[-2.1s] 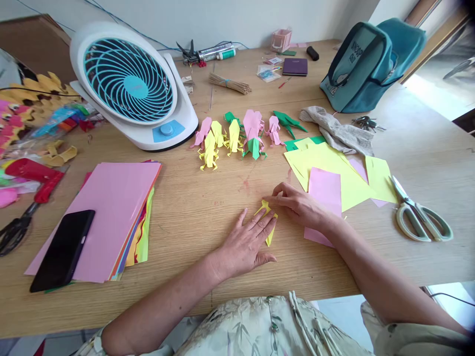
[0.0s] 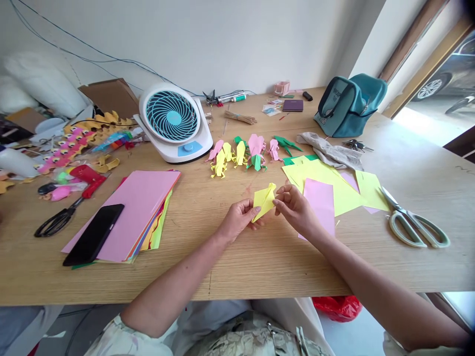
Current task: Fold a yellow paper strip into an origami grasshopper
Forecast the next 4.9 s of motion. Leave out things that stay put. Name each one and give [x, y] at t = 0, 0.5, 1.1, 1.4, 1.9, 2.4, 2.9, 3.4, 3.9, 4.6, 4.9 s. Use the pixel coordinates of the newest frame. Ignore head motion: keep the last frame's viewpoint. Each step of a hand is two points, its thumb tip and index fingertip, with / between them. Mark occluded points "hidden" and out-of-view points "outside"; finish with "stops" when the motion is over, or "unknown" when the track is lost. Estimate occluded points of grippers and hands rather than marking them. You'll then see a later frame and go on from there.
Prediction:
folded yellow origami paper: [264, 202] [260, 204] [258, 205] [258, 207] [259, 210] [256, 210] [264, 215] [259, 221] stops
left hand: [267, 208]/[262, 211] [259, 206]/[261, 208] [255, 205]/[266, 207] [260, 214]/[267, 210] [264, 219]/[265, 213] [263, 214]/[263, 212] [263, 218]/[255, 204] [252, 219]/[258, 219] [254, 226]/[263, 222] [257, 232]/[263, 222] [258, 216]/[261, 216]
right hand: [274, 200]/[279, 196] [269, 211]/[262, 200] [269, 212]/[260, 202] [268, 216]/[260, 206] [270, 219]/[259, 206] [267, 224]/[258, 204] [274, 210]/[265, 207] [269, 219]/[265, 219] [270, 216]/[266, 218] stops

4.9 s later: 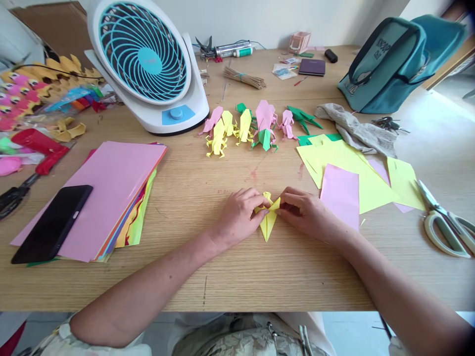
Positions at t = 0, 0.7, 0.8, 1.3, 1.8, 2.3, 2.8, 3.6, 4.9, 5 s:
left hand: [266, 209]/[269, 209] [268, 210]/[268, 207] [267, 209]/[266, 208] [267, 206]/[264, 207] [267, 208]/[265, 206] [267, 211]/[268, 208] [268, 210]/[268, 210] [266, 213]/[267, 214] [261, 231]/[270, 218] [261, 231]/[269, 218]
right hand: [279, 209]/[280, 213] [281, 208]/[279, 210] [281, 207]/[280, 209] [280, 206]/[279, 209] [284, 209]/[282, 211] [281, 210]/[280, 213] [281, 209]/[279, 213] [279, 206]/[280, 208] [277, 210]/[264, 197] [271, 209]/[263, 195]

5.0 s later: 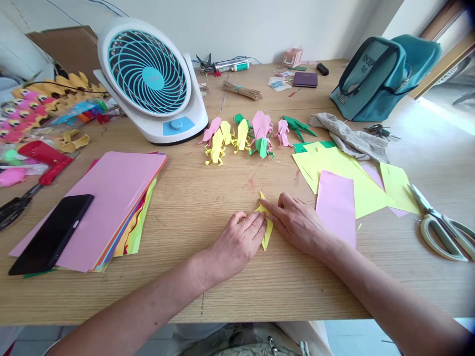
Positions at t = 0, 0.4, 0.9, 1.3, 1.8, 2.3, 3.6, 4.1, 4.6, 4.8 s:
right hand: [269, 215]/[261, 202] [277, 199]/[269, 188] [273, 202]/[273, 205] [268, 202]/[274, 207] [269, 198]/[272, 202] [288, 217]/[272, 215] [281, 230]/[276, 228] [282, 226]/[273, 223] [273, 210]/[269, 194] [275, 214]/[266, 203]

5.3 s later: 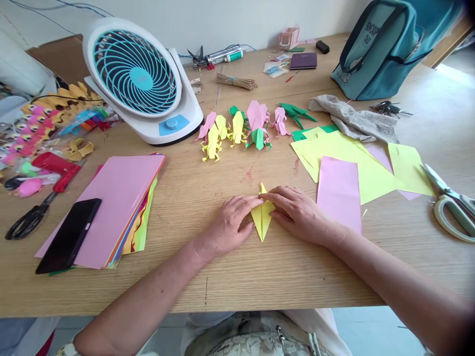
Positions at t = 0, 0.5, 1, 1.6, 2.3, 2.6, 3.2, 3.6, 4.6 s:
left hand: [250, 221]/[266, 204] [255, 208]/[257, 207] [255, 208]/[254, 210] [253, 203]/[252, 195] [254, 209]/[259, 209] [249, 220]/[259, 208] [242, 218]/[260, 206] [250, 231]/[261, 206] [264, 240]/[267, 199]
right hand: [273, 211]/[258, 198] [273, 211]/[262, 207] [272, 211]/[264, 209] [273, 211]/[266, 209] [273, 212]/[264, 209] [274, 212]/[264, 209] [274, 221]/[258, 209] [272, 237]/[258, 217] [272, 236]/[256, 220]

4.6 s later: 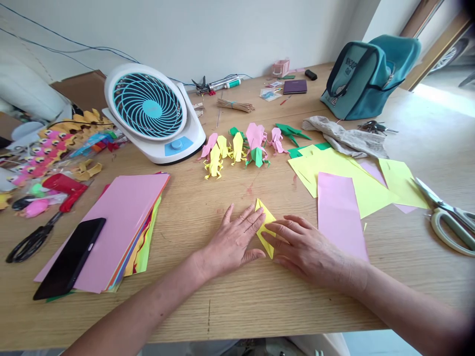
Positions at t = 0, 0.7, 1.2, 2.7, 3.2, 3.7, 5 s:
folded yellow origami paper: [266, 226] [266, 227] [265, 229] [264, 226] [265, 222] [256, 210] [261, 202]
left hand: [268, 258]/[269, 215] [264, 253]/[269, 212] [263, 239]/[268, 210] [256, 193]/[253, 176] [255, 202]/[254, 201] [254, 201]/[254, 198] [250, 210]/[256, 214]
right hand: [275, 254]/[259, 237] [275, 258]/[265, 245] [274, 255]/[259, 232] [275, 253]/[260, 236] [279, 214]/[275, 209] [261, 205]/[267, 205] [280, 204]/[273, 210]

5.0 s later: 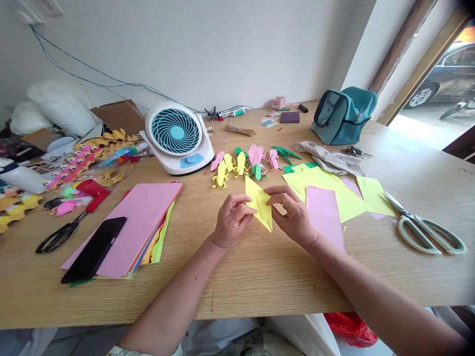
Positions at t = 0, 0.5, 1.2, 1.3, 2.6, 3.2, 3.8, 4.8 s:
left hand: [250, 209]/[254, 213] [253, 201]/[249, 198] [260, 206]/[254, 212] [262, 208]/[255, 213] [256, 202]/[249, 210] [254, 202]/[250, 212] [250, 198]/[243, 212] [261, 208]/[259, 211]
right hand: [273, 204]/[268, 208] [258, 209]/[260, 207] [257, 206]/[258, 205] [258, 205]/[258, 205] [255, 210]/[263, 214] [255, 210]/[256, 215] [255, 211]/[263, 219] [260, 203]/[260, 208]

